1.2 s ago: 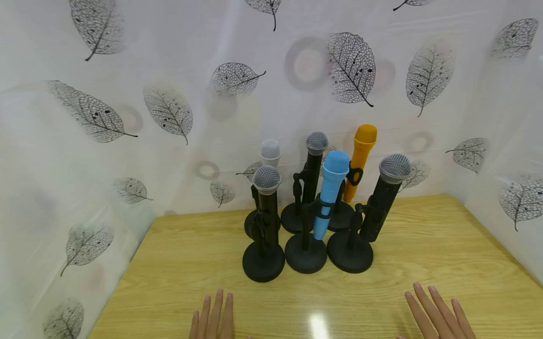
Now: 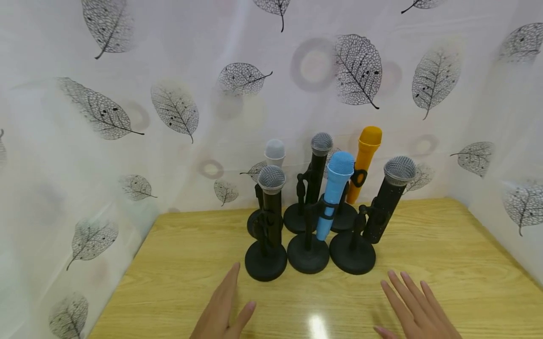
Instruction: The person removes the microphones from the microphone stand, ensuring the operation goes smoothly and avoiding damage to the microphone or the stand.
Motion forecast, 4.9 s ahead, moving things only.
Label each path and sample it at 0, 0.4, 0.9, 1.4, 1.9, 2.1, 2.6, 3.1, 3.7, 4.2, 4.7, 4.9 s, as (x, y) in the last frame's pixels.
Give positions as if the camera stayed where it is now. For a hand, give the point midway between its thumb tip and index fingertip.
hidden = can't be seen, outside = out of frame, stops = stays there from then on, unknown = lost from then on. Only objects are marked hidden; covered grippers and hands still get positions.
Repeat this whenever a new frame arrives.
black microphone with silver mesh head: (272, 209) (272, 209) (272, 209) (272, 209) (272, 209) (272, 208) (274, 215) (279, 224) (290, 237) (300, 244) (304, 248) (309, 249)
black round-base microphone stand: (265, 248) (265, 248) (265, 248) (265, 248) (265, 248) (266, 248) (267, 256) (269, 267) (278, 279) (285, 286) (289, 289) (292, 292)
left hand: (247, 279) (246, 253) (254, 233) (261, 226) (263, 228) (265, 229) (266, 238) (270, 249) (279, 260) (286, 268) (291, 269) (295, 270)
right hand: (375, 306) (360, 296) (340, 284) (323, 279) (316, 275) (315, 274) (316, 274) (322, 274) (322, 265) (318, 257) (311, 250) (309, 249)

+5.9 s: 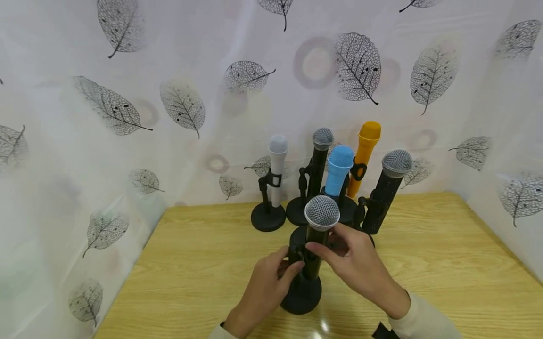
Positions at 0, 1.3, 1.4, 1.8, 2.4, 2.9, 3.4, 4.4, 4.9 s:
black microphone with silver mesh head: (316, 240) (317, 239) (317, 239) (318, 238) (318, 239) (318, 239) (319, 239) (321, 228) (323, 221)
right hand: (309, 238) (312, 241) (312, 241) (312, 241) (313, 242) (313, 242) (314, 240) (317, 231) (319, 225)

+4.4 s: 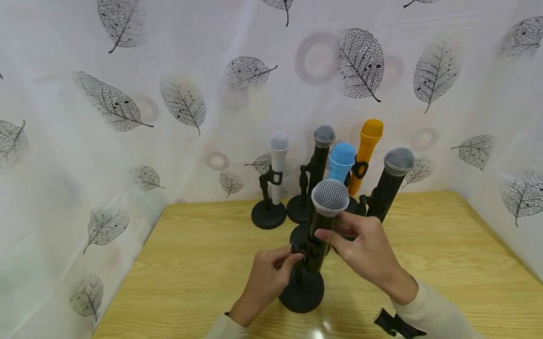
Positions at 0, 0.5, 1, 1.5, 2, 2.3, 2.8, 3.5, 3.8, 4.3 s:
black microphone with silver mesh head: (322, 226) (324, 220) (326, 213) (328, 207) (330, 202) (332, 199) (338, 193) (343, 188) (346, 185) (384, 171)
right hand: (318, 230) (320, 224) (322, 218) (324, 212) (326, 209) (328, 204) (335, 201) (339, 195) (343, 191) (377, 176)

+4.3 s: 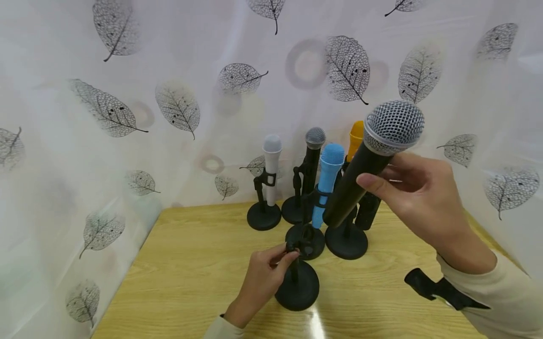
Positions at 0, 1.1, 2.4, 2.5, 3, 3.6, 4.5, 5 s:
black microphone with silver mesh head: (367, 168) (404, 186) (400, 211) (401, 215) (398, 226) (397, 233) (393, 251) (389, 255)
black round-base microphone stand: (295, 277) (273, 271) (240, 258) (238, 256) (231, 249) (222, 242) (215, 235) (212, 233)
left hand: (299, 253) (272, 256) (234, 238) (232, 237) (225, 231) (215, 223) (206, 217) (203, 213)
right hand: (361, 172) (409, 182) (417, 202) (417, 203) (411, 209) (403, 216) (392, 230) (387, 238)

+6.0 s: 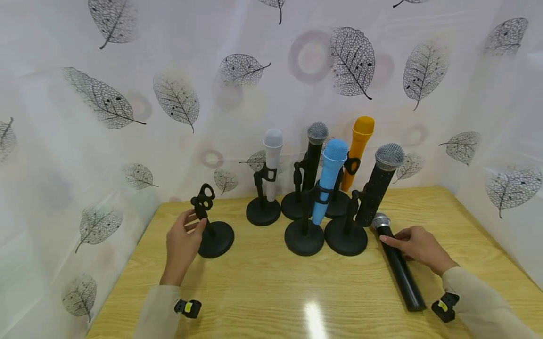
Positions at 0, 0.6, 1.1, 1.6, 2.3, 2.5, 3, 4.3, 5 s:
black microphone with silver mesh head: (397, 262) (402, 261) (408, 264) (420, 265) stops
white microphone: (272, 164) (272, 164) (272, 164) (272, 164) (272, 164) (272, 164) (272, 164) (270, 176) (271, 188)
black round-base microphone stand: (261, 202) (261, 202) (261, 202) (261, 202) (261, 202) (263, 202) (263, 202) (261, 215) (261, 229)
left hand: (199, 215) (223, 245) (250, 235) (258, 205) (258, 175) (259, 173) (258, 174) (258, 188) (259, 201)
right hand: (389, 239) (396, 236) (400, 237) (405, 238) (370, 261) (361, 269) (350, 278) (346, 279) (342, 278)

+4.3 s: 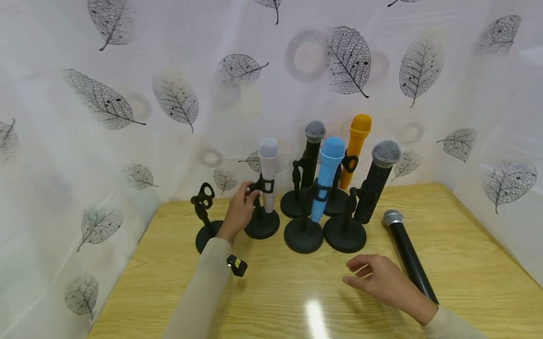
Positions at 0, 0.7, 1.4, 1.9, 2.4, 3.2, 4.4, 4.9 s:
white microphone: (269, 174) (270, 186) (274, 202) (280, 213) (287, 220) (307, 231) (317, 233) (317, 231)
black round-base microphone stand: (260, 213) (260, 226) (262, 242) (266, 253) (271, 261) (284, 272) (293, 275) (293, 275)
left hand: (257, 186) (258, 200) (260, 216) (265, 228) (272, 235) (288, 247) (303, 248) (303, 249)
right hand: (344, 275) (340, 274) (335, 271) (331, 262) (322, 247) (308, 235) (315, 231) (315, 228)

